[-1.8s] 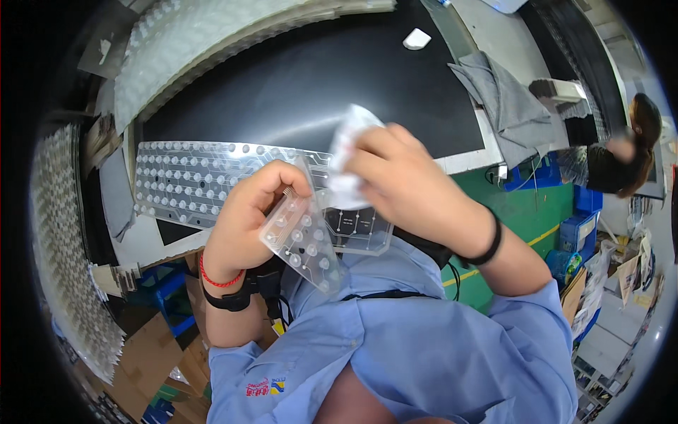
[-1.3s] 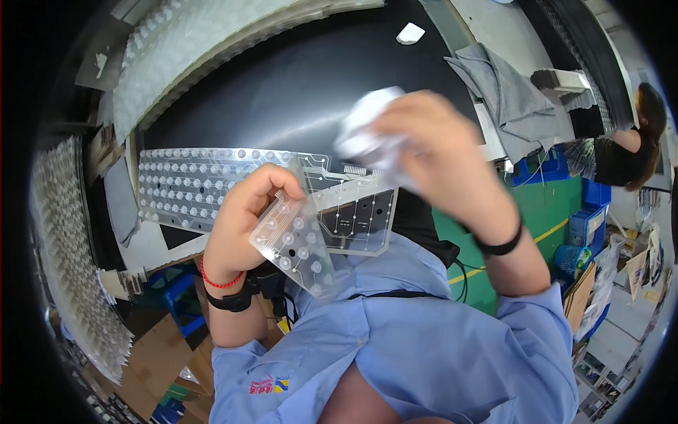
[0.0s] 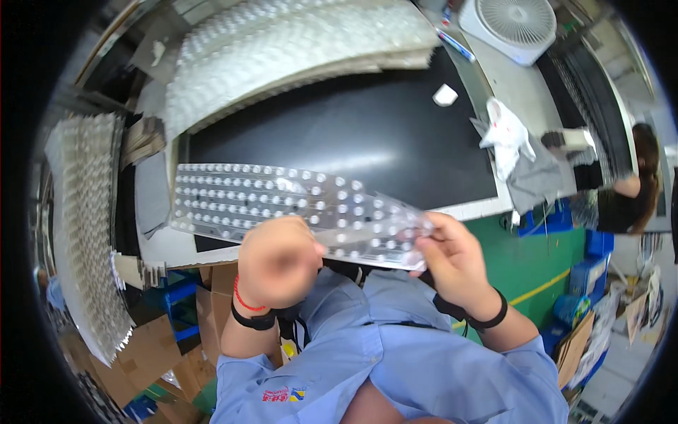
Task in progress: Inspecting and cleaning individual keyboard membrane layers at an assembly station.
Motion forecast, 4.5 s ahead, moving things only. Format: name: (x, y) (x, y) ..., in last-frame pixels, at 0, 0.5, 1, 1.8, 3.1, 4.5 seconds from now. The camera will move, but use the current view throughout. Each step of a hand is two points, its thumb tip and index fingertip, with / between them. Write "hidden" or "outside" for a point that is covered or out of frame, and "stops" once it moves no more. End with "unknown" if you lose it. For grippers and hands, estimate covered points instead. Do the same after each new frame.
clear keyboard membrane with white domes: (297, 208) (306, 199) (296, 199) (280, 152) (271, 11) (273, 16)
clear keyboard membrane with white domes: (291, 51) (291, 51) (291, 51) (291, 51) (291, 51) (284, 148)
left hand: (309, 254)/(317, 248) (324, 265)/(335, 250) (347, 319)/(365, 308) (323, 285)/(336, 275) (318, 270)/(331, 258) (313, 265)/(323, 258)
right hand: (420, 241)/(410, 219) (467, 172)/(453, 162) (470, 187)/(472, 159) (498, 53)/(491, 53) outside (439, 135)/(428, 123)

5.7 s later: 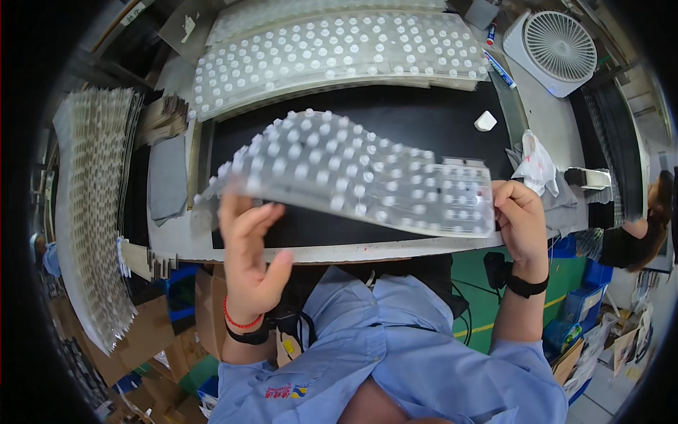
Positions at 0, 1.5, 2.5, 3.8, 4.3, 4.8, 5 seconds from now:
clear keyboard membrane with white domes: (344, 175) (313, 216) (314, 223) (312, 222) (320, 205) (344, 201) (344, 201)
small white eraser: (485, 122) (485, 122) (485, 122) (485, 122) (515, 208) (545, 290) (550, 296)
left hand: (285, 251)/(263, 203) (375, 233)/(387, 221) (374, 240)/(381, 236) (372, 237)/(378, 233) (376, 218)/(414, 179) (498, 305)/(544, 277) (510, 307)/(551, 279)
right hand: (498, 197)/(496, 199) (483, 190)/(482, 160) (483, 176)/(487, 149) (497, 179)/(497, 152) (512, 225)/(519, 201) (535, 302)/(548, 282) (540, 305)/(553, 286)

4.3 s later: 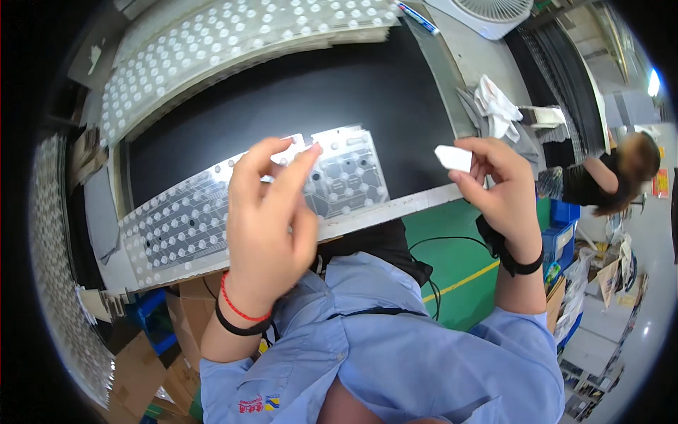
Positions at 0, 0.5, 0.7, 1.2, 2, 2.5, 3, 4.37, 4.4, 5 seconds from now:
clear keyboard membrane with white domes: (235, 201) (261, 191) stops
small white eraser: (453, 158) (509, 241) (517, 246) (515, 241) (506, 242) (507, 235) (512, 231) (502, 227) stops
left hand: (288, 202)/(313, 148) (459, 266)/(504, 227) (474, 266)/(514, 229) (474, 271)/(513, 240) (473, 258)/(499, 210) (470, 262)/(502, 223) (474, 255)/(495, 211) (464, 246)/(495, 211) (463, 247)/(496, 214) (468, 249)/(501, 217)
right hand: (454, 177)/(457, 149) (500, 255)/(511, 232) (507, 257)/(518, 235) (508, 255)/(519, 234) (502, 250)/(508, 234) (502, 247)/(508, 232) (510, 240)/(508, 221) (496, 239)/(506, 217) stops

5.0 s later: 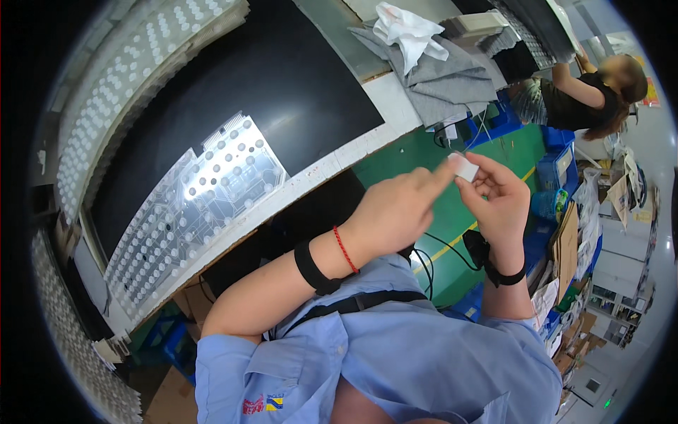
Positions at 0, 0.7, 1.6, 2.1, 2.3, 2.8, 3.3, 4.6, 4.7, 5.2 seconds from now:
left hand: (428, 204)/(454, 156) (415, 202)/(428, 153) (437, 205)/(457, 148) (426, 208)/(447, 157) (424, 206)/(438, 152) (419, 209)/(421, 158) (430, 215)/(447, 165) (446, 210)/(460, 150) (437, 211)/(445, 150) (435, 210)/(444, 155)
right hand: (458, 186)/(466, 157) (460, 185)/(468, 158) (473, 169)/(467, 168) (483, 156)/(471, 177) (476, 148)/(464, 169) (484, 155)/(471, 172) unknown

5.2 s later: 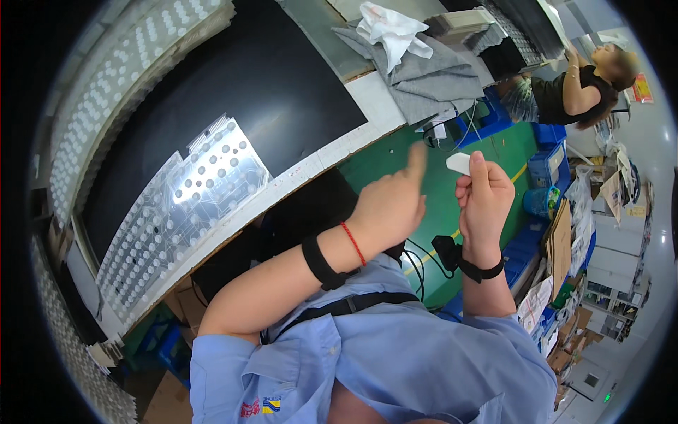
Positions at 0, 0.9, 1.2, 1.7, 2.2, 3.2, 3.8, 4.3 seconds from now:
clear keyboard membrane with white domes: (176, 210) (176, 210) (176, 210) (176, 210) (178, 224) (183, 223) (182, 222) (175, 224)
small white eraser: (459, 163) (458, 162) (484, 146) (427, 118) (353, 109) (349, 109) (349, 107) (294, 111)
left hand: (423, 209)/(430, 153) (417, 195)/(432, 160) (421, 192)/(403, 194) (315, 247)/(297, 237) (275, 202)/(255, 157) (241, 210)/(236, 182) (258, 216)/(227, 189) (215, 228)/(172, 187)
right hand: (477, 154)/(464, 169) (476, 153)/(463, 165) (496, 154)/(481, 142) (432, 136)/(431, 100) (359, 124)/(354, 89) (356, 124)/(350, 89) (355, 123)/(350, 90) (304, 127)/(298, 87)

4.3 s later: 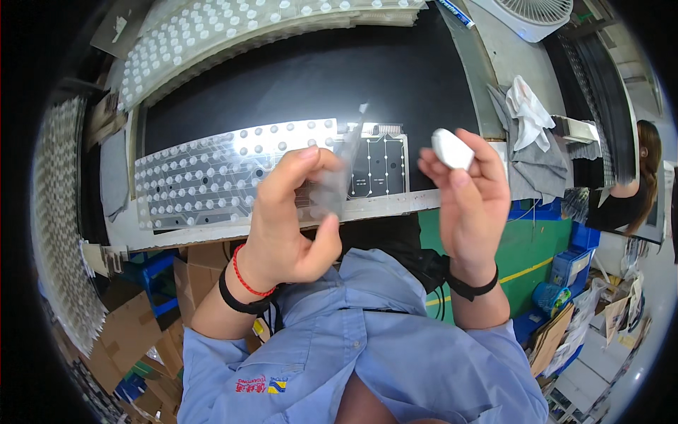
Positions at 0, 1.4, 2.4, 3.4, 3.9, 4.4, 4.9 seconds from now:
clear keyboard membrane with white domes: (263, 177) (253, 186) stops
small white eraser: (452, 149) (385, 163) (404, 172) (404, 158) (391, 172) (386, 185) (446, 197)
left hand: (326, 209)/(320, 152) (313, 206)/(338, 182) (308, 211)/(330, 190) (306, 213)/(329, 190) (314, 211)/(336, 190) (310, 214)/(330, 192) (313, 217)/(328, 195)
right hand: (457, 170)/(462, 130) (413, 171)/(389, 144) (418, 193)/(399, 172) (415, 182)/(393, 164) (421, 198)/(399, 176) (416, 206)/(397, 189) (465, 214)/(450, 194)

